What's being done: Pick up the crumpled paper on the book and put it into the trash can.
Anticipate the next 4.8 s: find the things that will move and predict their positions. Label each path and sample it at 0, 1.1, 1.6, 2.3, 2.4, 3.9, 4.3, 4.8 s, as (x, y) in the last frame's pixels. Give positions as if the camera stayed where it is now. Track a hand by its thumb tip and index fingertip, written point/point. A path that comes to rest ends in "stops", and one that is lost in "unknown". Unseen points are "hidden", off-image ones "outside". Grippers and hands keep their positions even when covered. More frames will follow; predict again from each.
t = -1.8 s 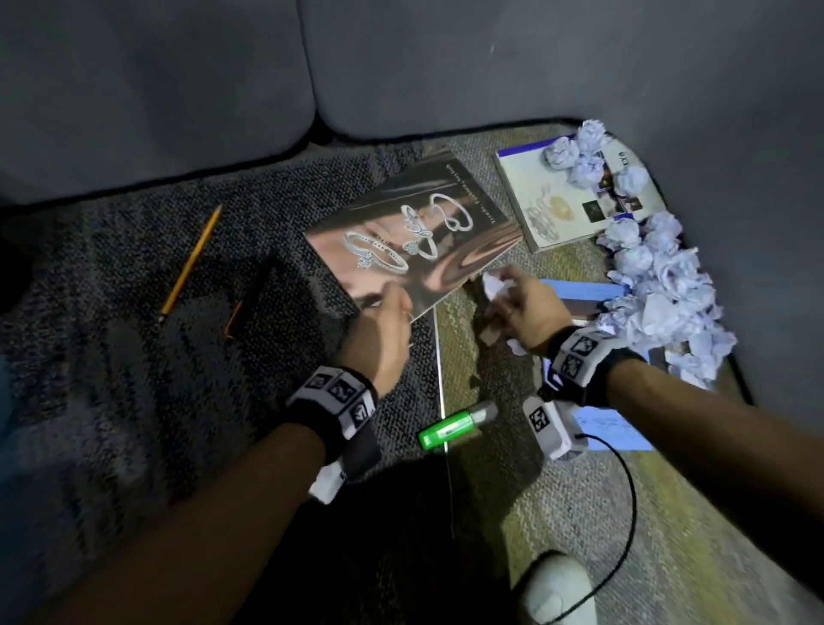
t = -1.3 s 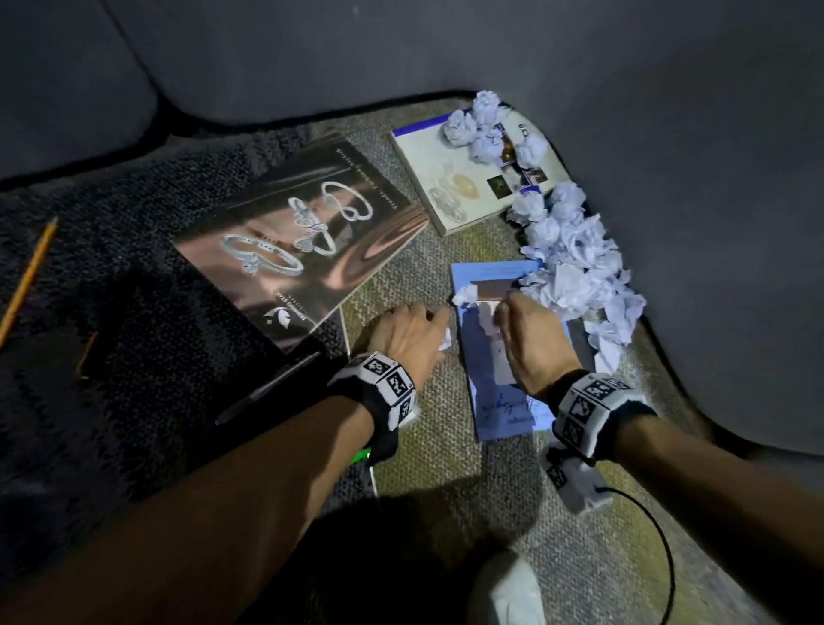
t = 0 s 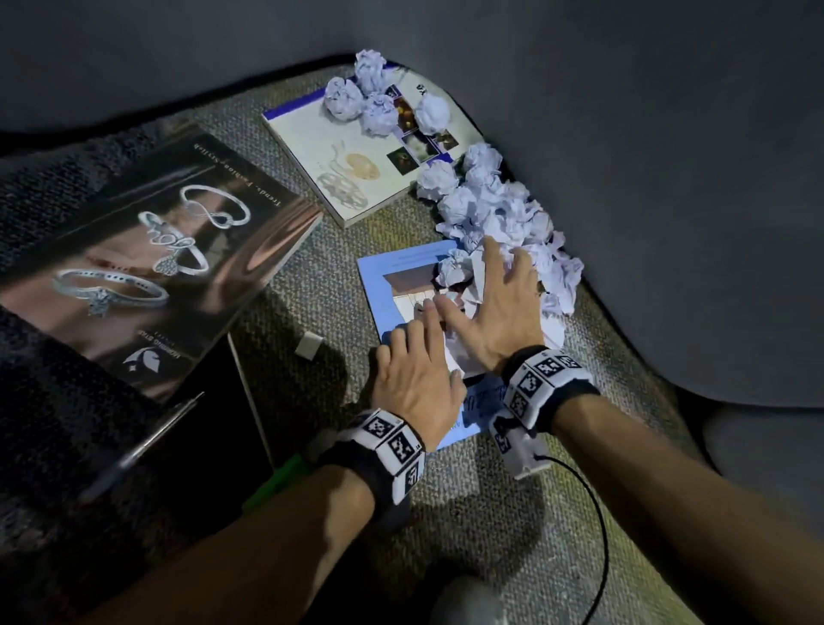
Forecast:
wad of crumpled white paper: (534, 264) (581, 254) (538, 267) (509, 235) (465, 208) hidden hidden hidden
crumpled white paper ball: (455, 268) (455, 268) (471, 334) (411, 261) (301, 231) hidden hidden hidden
left hand: (457, 379)/(423, 313) (451, 352)/(469, 243) (460, 351)/(468, 318) (433, 270)/(413, 253) (352, 248)/(334, 251) unknown
right hand: (438, 293)/(489, 242) (543, 265)/(557, 263) (514, 290)/(546, 266) (482, 261)/(501, 265) (427, 240)/(449, 256) unknown

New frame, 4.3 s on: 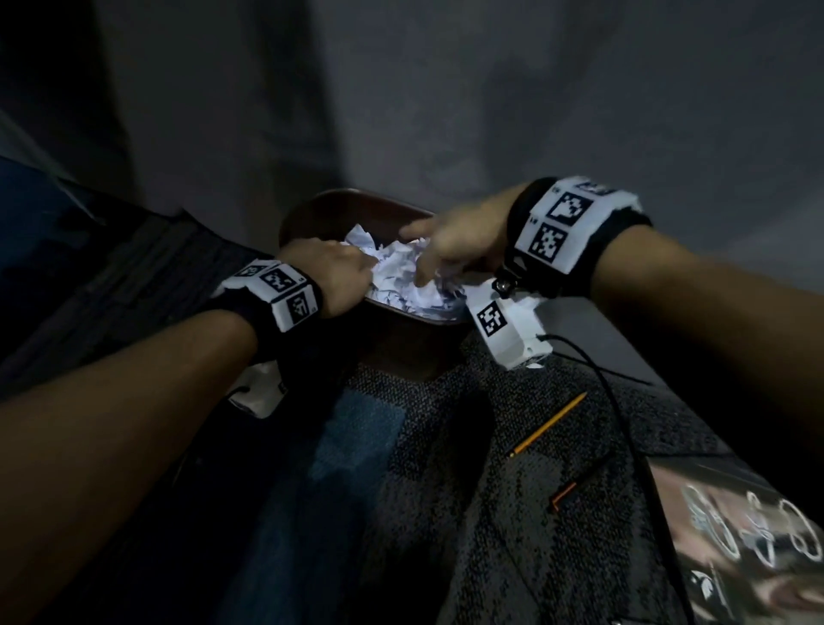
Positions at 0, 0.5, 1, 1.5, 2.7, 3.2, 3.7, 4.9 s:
tiny white paper scrap: (535, 365) (535, 365) (535, 365) (537, 367) (434, 231) hidden hidden hidden
left hand: (371, 264)/(376, 273) (365, 265)/(373, 265) (367, 262)/(391, 262) (360, 262)/(380, 262) (363, 263)/(384, 265) unknown

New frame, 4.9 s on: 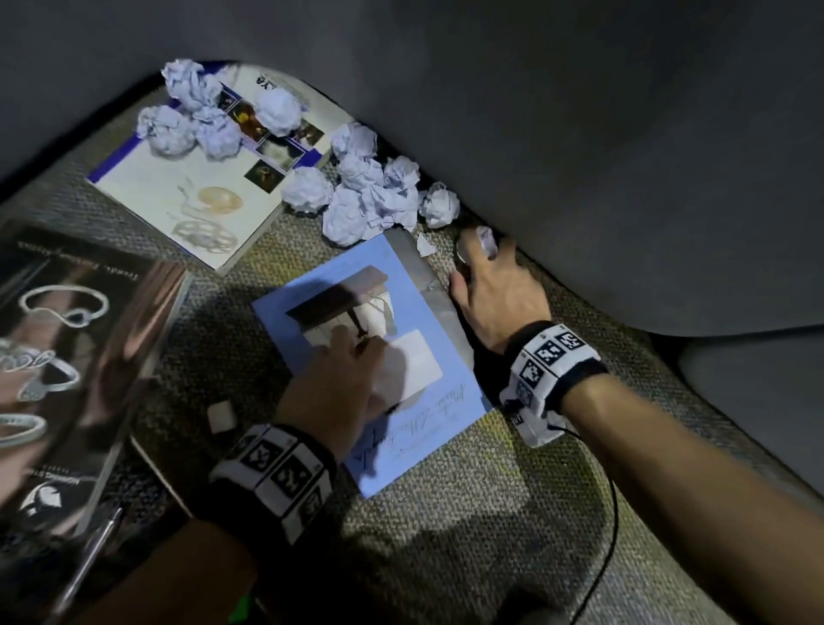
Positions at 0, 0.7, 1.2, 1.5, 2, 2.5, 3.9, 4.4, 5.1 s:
handful of white paper scraps: (482, 242) (483, 282) (478, 245) (480, 246) (485, 250) (504, 282) (527, 266) (509, 309) (489, 323)
handful of crumpled paper pieces: (368, 213) (368, 213) (383, 203) (387, 194) (392, 226) (433, 306) (349, 281) (275, 347) (309, 344)
left hand: (381, 404)/(376, 355) (430, 260)/(431, 227) (339, 210)/(344, 178) (419, 226)/(339, 173) (361, 218)/(335, 200) (426, 304)/(404, 287) (366, 268)/(359, 295) (292, 321)/(280, 346) (327, 345)/(329, 329)
right hand: (452, 273)/(467, 237) (477, 284)/(478, 274) (477, 245)/(475, 243) (411, 224)/(414, 159) (468, 264)/(466, 241) (466, 313)/(480, 270) (502, 257)/(515, 282) (495, 308)/(509, 276) (487, 318)/(494, 314)

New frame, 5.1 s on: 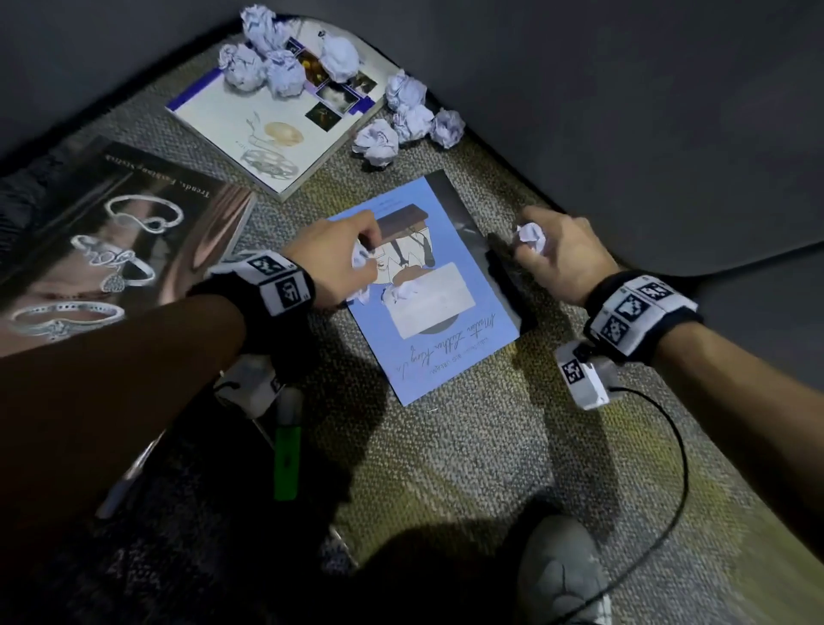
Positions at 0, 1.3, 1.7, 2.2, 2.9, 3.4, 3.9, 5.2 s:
handful of white paper scraps: (530, 237) (443, 260) (420, 273) (466, 285) (458, 273) (415, 289) (416, 301) (332, 261)
handful of crumpled paper pieces: (359, 264) (352, 284) (359, 289) (395, 299) (309, 293) (357, 293) (341, 293) (210, 337)
left hand: (379, 260)/(381, 247) (372, 294)/(360, 262) (359, 282)/(353, 280) (397, 313)/(406, 268) (328, 279)/(320, 281) (369, 294)/(359, 278) (358, 285)/(347, 281) (241, 276)/(221, 302)
right hand: (522, 248)/(528, 245) (436, 275)/(451, 258) (409, 287)/(395, 252) (449, 301)/(436, 256) (443, 281)/(447, 293) (395, 299)/(411, 286) (403, 313)/(399, 293) (296, 276)/(310, 318)

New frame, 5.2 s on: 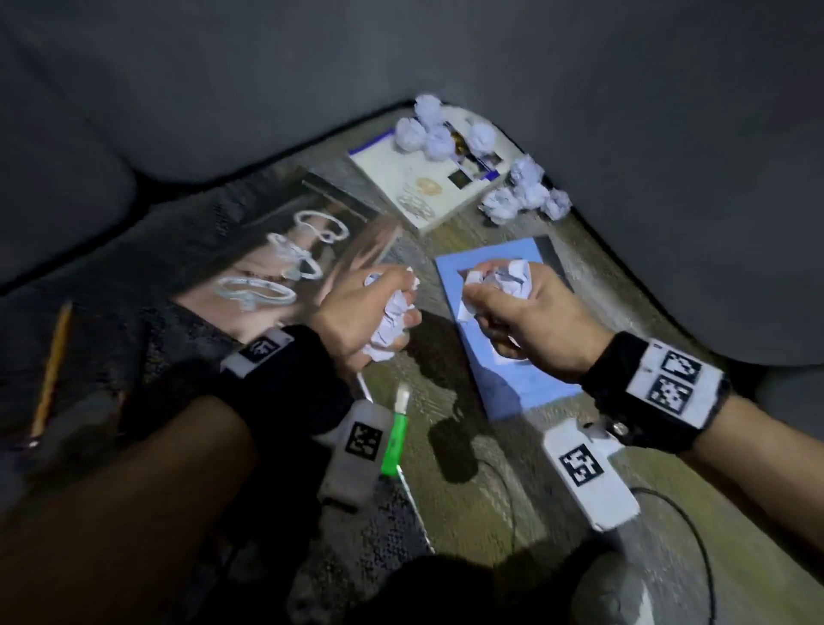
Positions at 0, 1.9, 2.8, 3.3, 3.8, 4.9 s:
handful of crumpled paper pieces: (389, 320) outside hidden hidden hidden hidden
left hand: (416, 281)/(408, 296) outside unknown
right hand: (466, 287)/(473, 318) outside unknown

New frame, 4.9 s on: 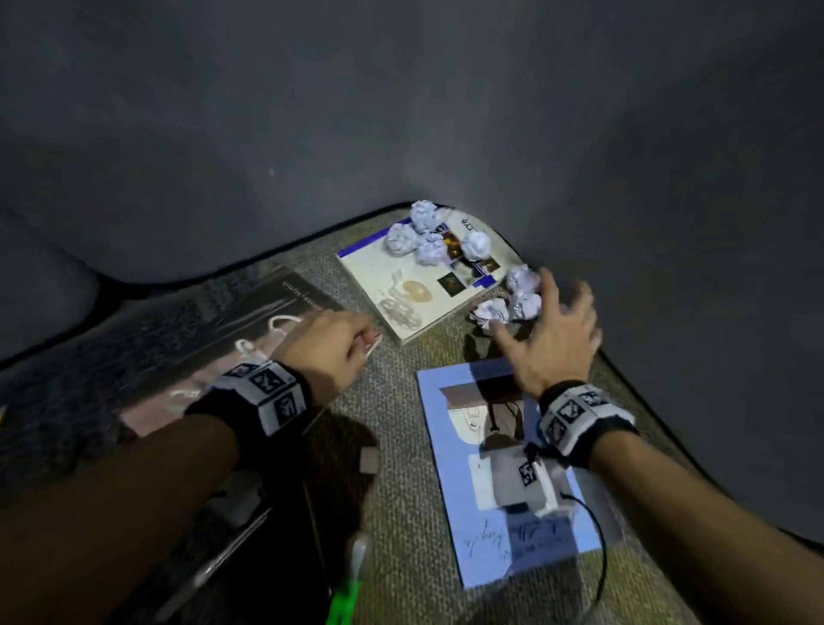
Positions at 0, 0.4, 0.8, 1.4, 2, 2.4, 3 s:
bunch of crumpled paper balls: (431, 238) (443, 236) (454, 238) (479, 261) (504, 301) (409, 268) (259, 327)
bunch of crumpled paper balls: (512, 299) (509, 292) (493, 292) (509, 315) (547, 338) (452, 330) (375, 356)
left hand: (361, 344)/(367, 344) (465, 266)/(442, 197) (464, 258)/(443, 236) (489, 276)/(484, 241) (507, 323)/(516, 299) (439, 256)/(429, 266) (280, 299)/(280, 324)
right hand: (494, 318)/(539, 276) (473, 314)/(521, 260) (500, 303)/(510, 281) (502, 329)/(507, 305) (539, 340)/(532, 341) (446, 334)/(463, 313) (349, 373)/(379, 373)

